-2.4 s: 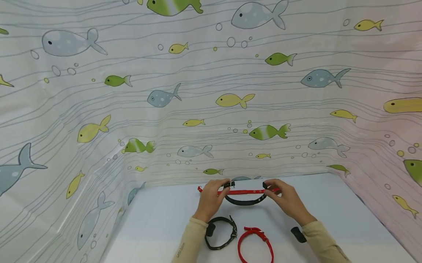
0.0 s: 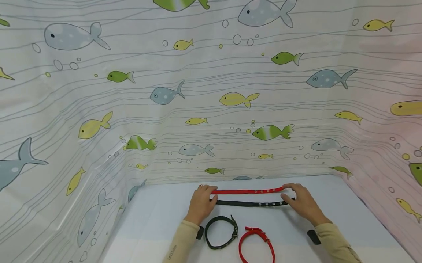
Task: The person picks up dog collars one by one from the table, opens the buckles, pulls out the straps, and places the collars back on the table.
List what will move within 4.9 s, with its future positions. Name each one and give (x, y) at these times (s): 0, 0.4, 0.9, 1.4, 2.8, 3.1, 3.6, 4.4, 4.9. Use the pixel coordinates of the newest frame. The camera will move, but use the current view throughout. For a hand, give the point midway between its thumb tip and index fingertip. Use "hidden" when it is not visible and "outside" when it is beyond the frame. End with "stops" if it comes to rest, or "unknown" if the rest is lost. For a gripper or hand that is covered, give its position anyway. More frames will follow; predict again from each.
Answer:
dark green dog collar: (221, 232) (221, 232) (223, 233) (223, 226) (241, 225) (241, 223) (242, 221) (245, 220) (243, 214)
left hand: (213, 193) (227, 211) (228, 222) (226, 210) (243, 212) (243, 212) (243, 211) (243, 211) (241, 208)
right hand: (278, 192) (276, 191) (273, 193) (264, 197) (244, 214) (246, 213) (248, 212) (249, 212) (251, 207)

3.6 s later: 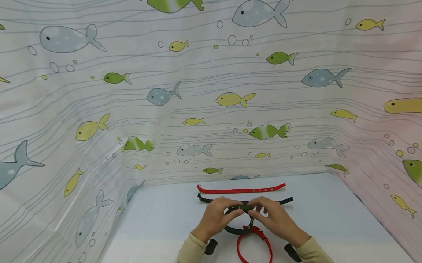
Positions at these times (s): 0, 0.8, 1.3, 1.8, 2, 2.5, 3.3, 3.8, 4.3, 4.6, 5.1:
dark green dog collar: (239, 220) (242, 219) (240, 213) (248, 210) (247, 211) (247, 212) (247, 214) (257, 220) (256, 219) (252, 215) (255, 219)
left hand: (240, 210) (240, 210) (238, 207) (249, 211) (247, 209) (247, 209) (241, 209) (247, 213) (249, 215) (243, 207) (242, 206)

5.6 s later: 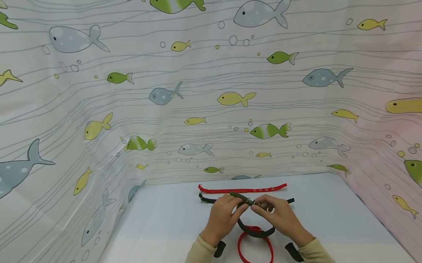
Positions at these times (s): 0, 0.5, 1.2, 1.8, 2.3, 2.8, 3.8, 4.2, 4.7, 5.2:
dark green dog collar: (255, 218) (251, 219) (253, 220) (248, 224) (250, 224) (243, 221) (245, 213) (250, 213) (250, 214) (253, 214)
left hand: (243, 206) (240, 204) (242, 206) (241, 204) (241, 204) (224, 192) (211, 196) (200, 204) (197, 204) (227, 211)
right hand: (249, 208) (250, 207) (250, 207) (250, 207) (249, 208) (259, 196) (281, 204) (293, 214) (294, 209) (290, 208)

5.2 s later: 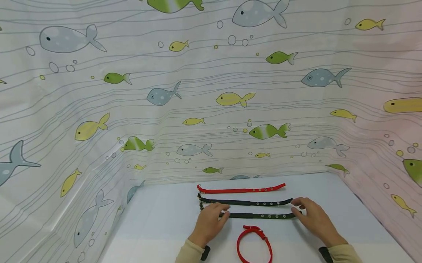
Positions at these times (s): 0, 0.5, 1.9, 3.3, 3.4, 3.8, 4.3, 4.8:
red dog collar: (254, 245) (255, 246) (252, 232) (252, 230) stops
left hand: (226, 211) (248, 233) (248, 216) (251, 222) stops
right hand: (289, 208) (284, 213) (257, 216) (251, 223) (252, 222) (251, 224) (252, 223) (253, 221)

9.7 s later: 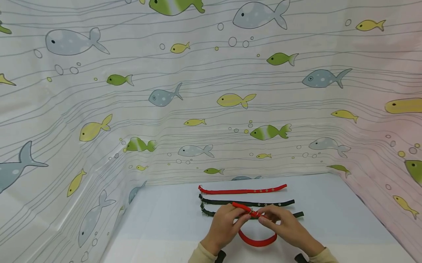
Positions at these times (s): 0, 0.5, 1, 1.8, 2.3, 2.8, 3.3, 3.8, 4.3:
red dog collar: (257, 228) (258, 228) (258, 229) (259, 228) (259, 229) (259, 231) (257, 237) stops

